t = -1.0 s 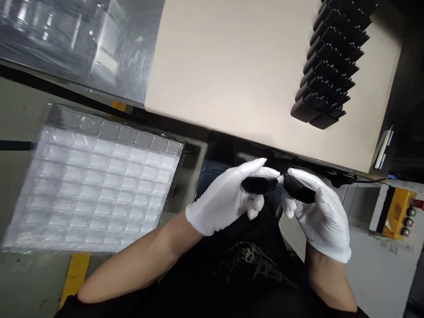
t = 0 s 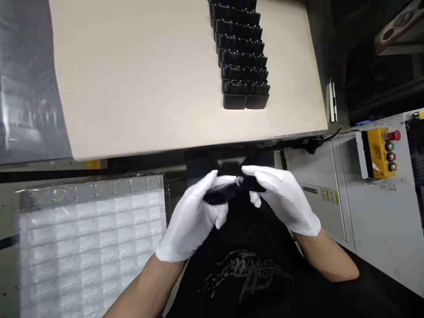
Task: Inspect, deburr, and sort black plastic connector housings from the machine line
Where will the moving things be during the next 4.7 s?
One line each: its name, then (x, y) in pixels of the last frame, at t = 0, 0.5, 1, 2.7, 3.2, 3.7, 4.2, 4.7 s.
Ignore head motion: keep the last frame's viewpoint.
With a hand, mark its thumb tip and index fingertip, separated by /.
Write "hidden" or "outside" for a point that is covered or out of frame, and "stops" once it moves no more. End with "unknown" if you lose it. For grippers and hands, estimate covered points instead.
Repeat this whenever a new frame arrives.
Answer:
black plastic connector housing: (220, 193) (166, 64) outside outside stops
black plastic connector housing: (253, 182) (306, 99) outside outside stops
left hand: (220, 169)/(241, 180) (176, 43)/(173, 19) outside unknown
right hand: (251, 173)/(239, 167) (305, 94)/(301, 78) outside (273, 197)/(269, 193) (280, 194)/(274, 190) outside/(410, 200) outside outside

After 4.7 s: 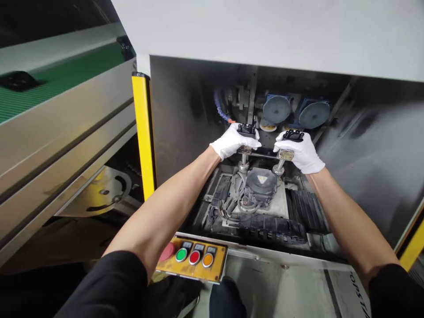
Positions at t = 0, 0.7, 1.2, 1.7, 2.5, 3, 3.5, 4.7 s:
black plastic connector housing: (246, 132) (247, 129) (217, 93) hidden hidden hidden hidden hidden
black plastic connector housing: (293, 136) (293, 135) (271, 140) outside hidden hidden hidden hidden
black plastic connector housing: hidden hidden hidden hidden hidden hidden outside (292, 138)
left hand: (264, 148)/(256, 139) (265, 145)/(257, 136) (251, 97)/(246, 100) unknown
right hand: (273, 143)/(278, 141) (273, 142)/(278, 141) (260, 146)/(266, 143) unknown

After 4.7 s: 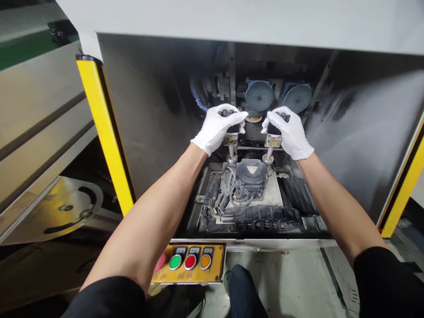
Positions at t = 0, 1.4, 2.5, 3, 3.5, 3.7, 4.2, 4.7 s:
black plastic connector housing: (229, 116) (232, 124) hidden hidden hidden hidden hidden hidden
left hand: (251, 113)/(239, 118) (236, 104)/(240, 117) unknown
right hand: (265, 108)/(271, 118) (265, 105)/(263, 119) outside outside outside outside outside outside

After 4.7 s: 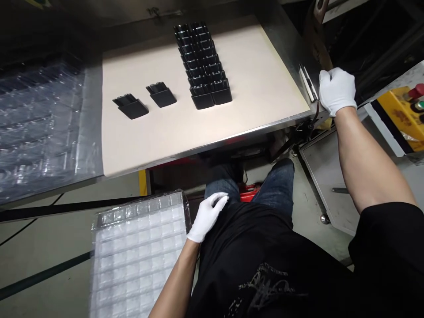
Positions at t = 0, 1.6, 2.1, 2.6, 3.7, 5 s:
black plastic connector housing: (131, 106) (132, 105) (166, 175) (202, 181) (198, 185) (193, 197)
black air blow gun: (303, 131) (303, 131) (305, 129) (278, 184) (246, 191) (234, 190)
left hand: (227, 197)/(228, 196) (136, 109)/(122, 89) (164, 175)/(171, 175) (209, 186)/(205, 169) (204, 183)/(205, 182) (196, 205)/(204, 195)
right hand: (323, 68)/(323, 91) (320, 135)/(326, 131) (300, 129)/(305, 121) (282, 195)/(283, 184) (254, 197)/(267, 199) (244, 198)/(262, 198)

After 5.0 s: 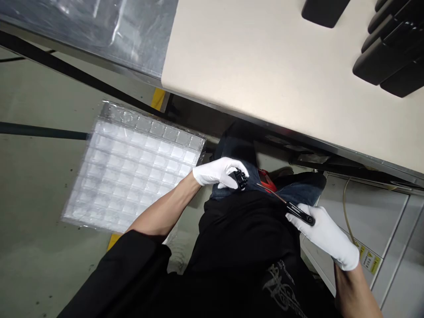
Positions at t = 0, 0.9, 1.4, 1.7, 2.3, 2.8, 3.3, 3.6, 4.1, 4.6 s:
black plastic connector housing: (239, 178) hidden outside outside outside stops
black plastic connector housing: (325, 10) (325, 10) (325, 10) (325, 10) outside (248, 174) (246, 160) (241, 160) (234, 169) (233, 173)
black air blow gun: (299, 213) (299, 194) (296, 194) (294, 193) (290, 193) (305, 219) (299, 217) (292, 207) (303, 220) (296, 216)
right hand: (287, 214)/(304, 226) (291, 195)/(291, 193) unknown

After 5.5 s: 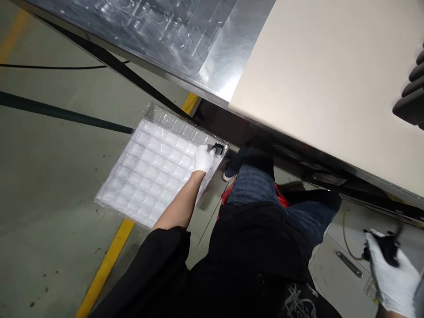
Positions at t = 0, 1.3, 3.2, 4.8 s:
black air blow gun: (386, 247) outside stops
left hand: (216, 149)/(214, 149) outside unknown
right hand: (368, 237)/(375, 232) outside unknown

